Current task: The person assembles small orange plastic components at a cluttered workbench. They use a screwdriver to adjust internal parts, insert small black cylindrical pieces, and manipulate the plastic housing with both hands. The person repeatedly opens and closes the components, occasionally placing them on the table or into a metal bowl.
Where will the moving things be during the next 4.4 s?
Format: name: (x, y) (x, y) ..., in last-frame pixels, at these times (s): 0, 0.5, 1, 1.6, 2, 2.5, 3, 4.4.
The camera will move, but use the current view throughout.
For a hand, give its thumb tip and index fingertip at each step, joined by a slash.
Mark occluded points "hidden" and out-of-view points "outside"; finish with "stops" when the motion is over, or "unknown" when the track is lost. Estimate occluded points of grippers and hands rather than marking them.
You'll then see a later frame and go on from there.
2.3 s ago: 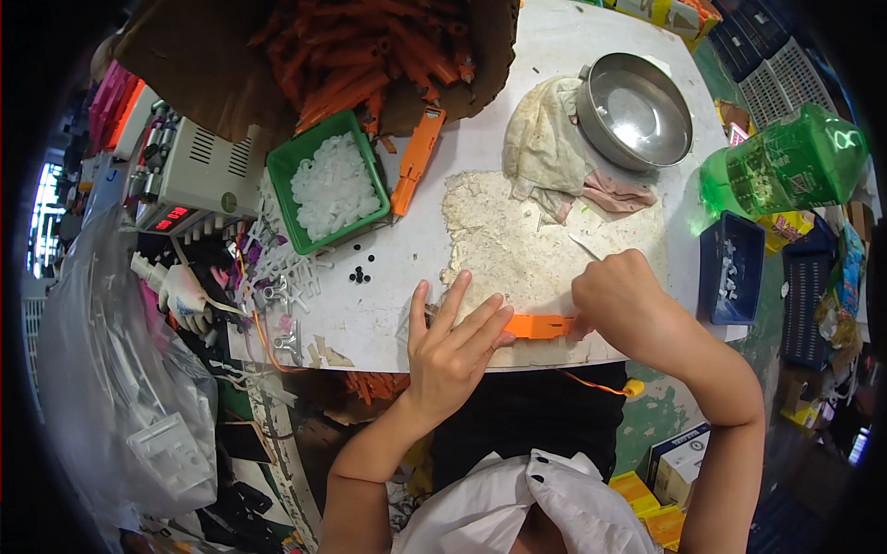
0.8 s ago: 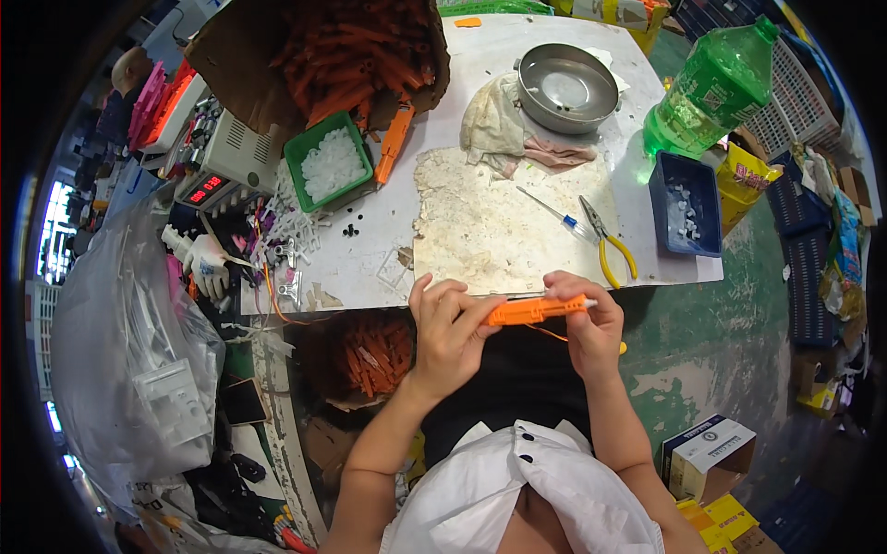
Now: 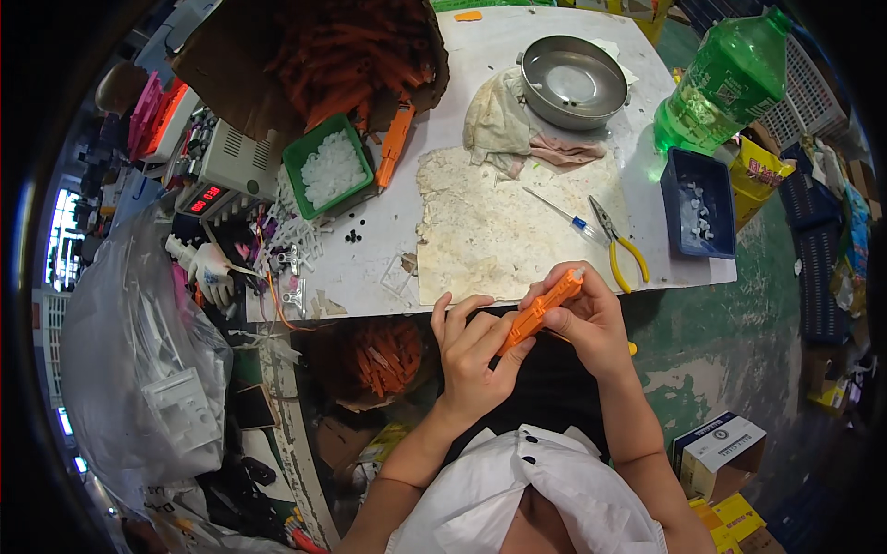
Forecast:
orange plastic housing assembly: (541, 309) (542, 317) (532, 316) (510, 307) (516, 316) (511, 314) (494, 306) (622, 172)
yellow power plug on orange wire: (632, 349) (632, 349) (632, 349) (632, 349) (624, 347) (635, 321) (540, 360) (641, 245)
left hand: (532, 340)/(517, 320) (539, 348)/(549, 336) (540, 348)/(524, 324) (510, 334)/(528, 322) (520, 346)/(530, 324) (516, 339)/(528, 318) (513, 325)/(507, 307) (448, 245)/(433, 217)
right hand: (545, 313)/(543, 282) (548, 307)/(533, 265) (541, 304)/(562, 295) (711, 327)/(700, 325) (639, 327)/(629, 325) (646, 316)/(638, 302) (498, 371)/(531, 338) (607, 222)/(620, 229)

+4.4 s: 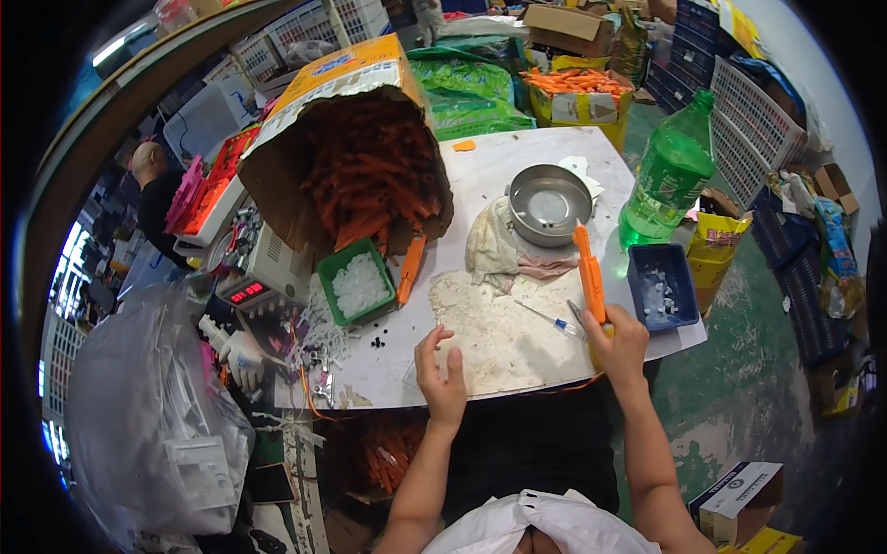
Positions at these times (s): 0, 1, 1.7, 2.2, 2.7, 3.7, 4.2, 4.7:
orange plastic housing assembly: (590, 276) (569, 255) (575, 241) (378, 466) hidden hidden hidden hidden
orange plastic housing assembly: (412, 267) (412, 267) (412, 267) (412, 267) (412, 267) (503, 352) (546, 341) (527, 360)
yellow power plug on orange wire: (607, 331) (588, 303) (587, 308) (515, 452) (527, 436) (553, 380) (571, 388) (552, 408)
left hand: (456, 349)/(443, 327) (454, 346)/(458, 339) (459, 347)/(461, 337) (399, 454)/(378, 445) (377, 391)/(346, 385) (510, 364)/(510, 356) (535, 369)/(487, 318) (539, 379)/(506, 339)
right hand: (582, 318)/(594, 322) (569, 286)/(584, 293) (581, 275)/(568, 282) (514, 447)/(518, 427) (517, 433)/(521, 422) (530, 383)/(551, 370) (545, 378)/(563, 379) (534, 397)/(552, 397)

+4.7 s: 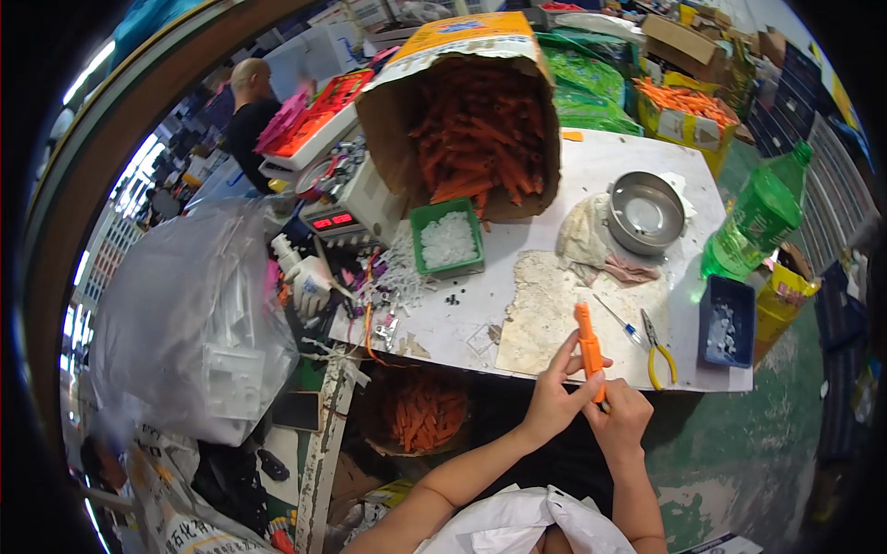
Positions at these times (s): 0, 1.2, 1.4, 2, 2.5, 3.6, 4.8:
orange plastic housing assembly: (590, 355) (556, 392) (560, 397) (557, 400) (559, 391) (575, 408) (545, 387)
small screwdriver with clear and blue handle: (622, 324) (605, 373) (609, 389) (609, 397) (605, 413) (644, 377) (598, 407)
left hand: (598, 375)/(578, 329) (553, 411)/(564, 379) (557, 415)/(567, 382) (552, 420)/(562, 386) (553, 411)/(561, 374) (565, 423)/(585, 402) (539, 396)/(548, 369)
right hand: (586, 393)/(603, 397) (615, 382)/(614, 375) (617, 394)/(615, 387) (616, 406)/(614, 394) (616, 412)/(602, 421) (623, 387)/(618, 375) (607, 425)/(603, 400)

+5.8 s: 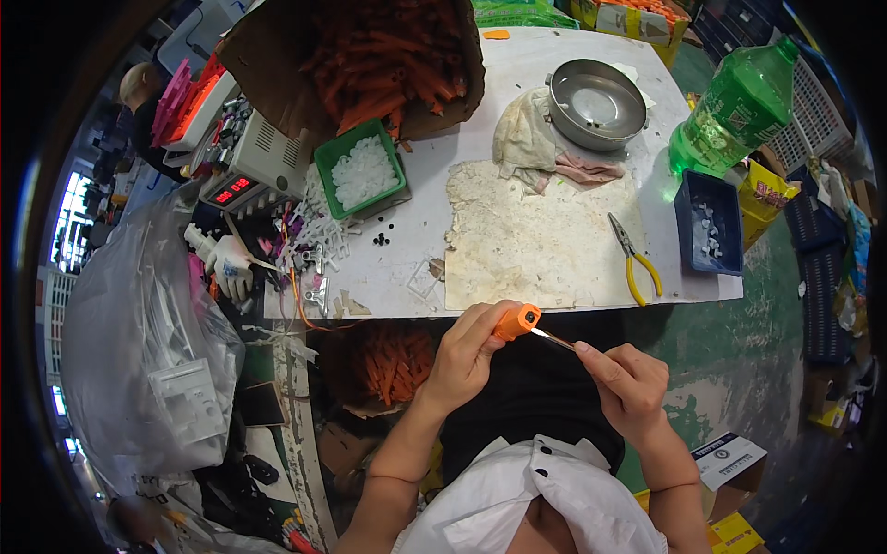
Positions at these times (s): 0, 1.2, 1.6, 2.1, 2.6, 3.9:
orange plastic housing assembly: (514, 323) (518, 330) (524, 332) (525, 331) (527, 336) (519, 306)
left hand: (506, 336)/(514, 304) (526, 350)/(517, 299) (532, 355)/(523, 304) (535, 350)/(523, 299) (537, 356)/(530, 307) (533, 320)/(523, 283)

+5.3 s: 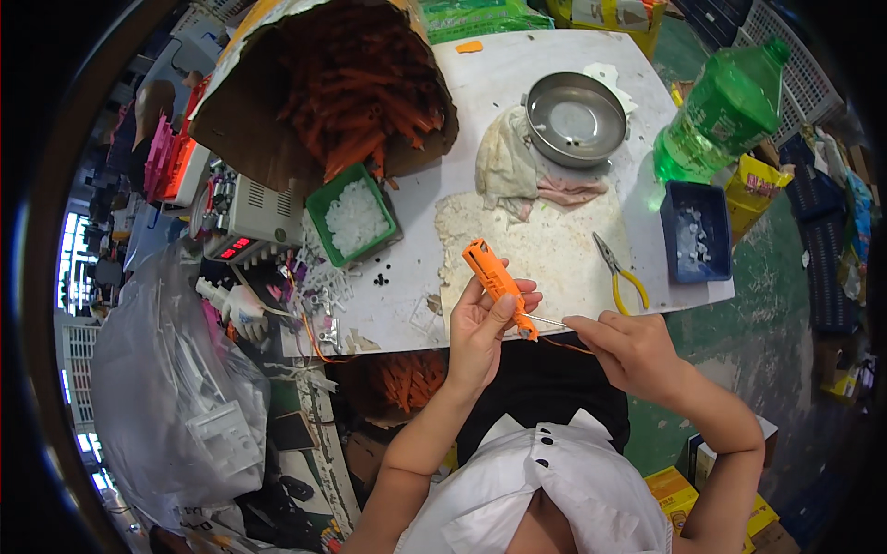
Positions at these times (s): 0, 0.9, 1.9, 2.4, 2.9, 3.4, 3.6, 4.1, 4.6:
orange plastic housing assembly: (499, 285) (460, 262) (505, 296) (505, 301) (510, 302) (503, 293) (502, 293) (503, 291) (504, 302)
small screwdriver with clear and blue handle: (571, 327) (557, 262) (563, 259) stops
left hand: (509, 294)/(504, 261) (462, 266)/(462, 242) (475, 318)/(461, 278) (466, 321)/(454, 289) (471, 323)/(461, 292) (466, 317)/(455, 291) (466, 317)/(455, 291) (468, 319)/(459, 292) (480, 327)/(481, 305)
right hand: (588, 346)/(569, 320) (575, 289)/(560, 259) (521, 265)/(513, 238) (547, 328)/(534, 317) (543, 331)/(532, 318) (545, 315)/(542, 302) (530, 315)/(525, 301) (533, 307)/(518, 291) (504, 289)/(511, 284)

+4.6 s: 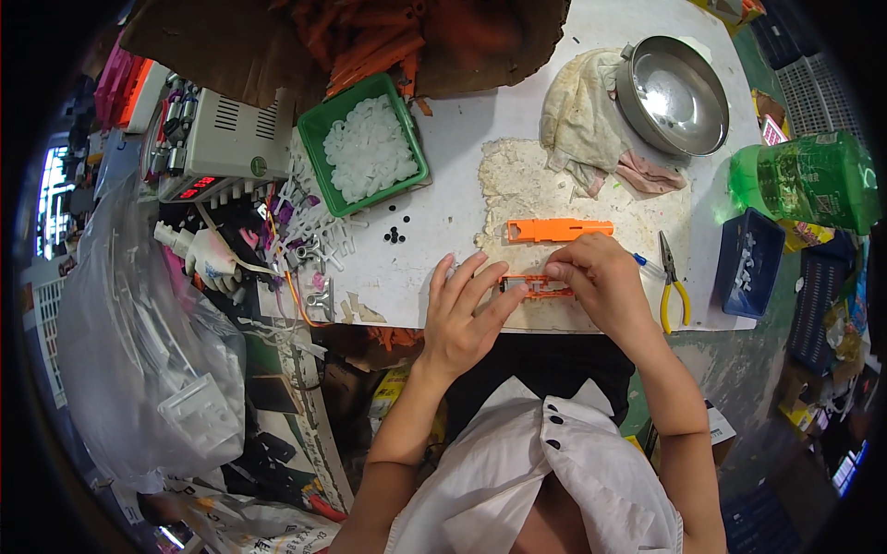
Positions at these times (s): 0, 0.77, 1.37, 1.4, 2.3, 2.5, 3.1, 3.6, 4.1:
left hand: (508, 305)/(518, 286) (524, 304)/(536, 293) stops
right hand: (551, 272)/(558, 267) (549, 270)/(556, 268) (556, 304)/(556, 274) (557, 305)/(556, 274) (557, 300)/(554, 272) (556, 302)/(556, 276) (544, 311)/(548, 272) (549, 305)/(552, 272) (544, 312)/(556, 279)

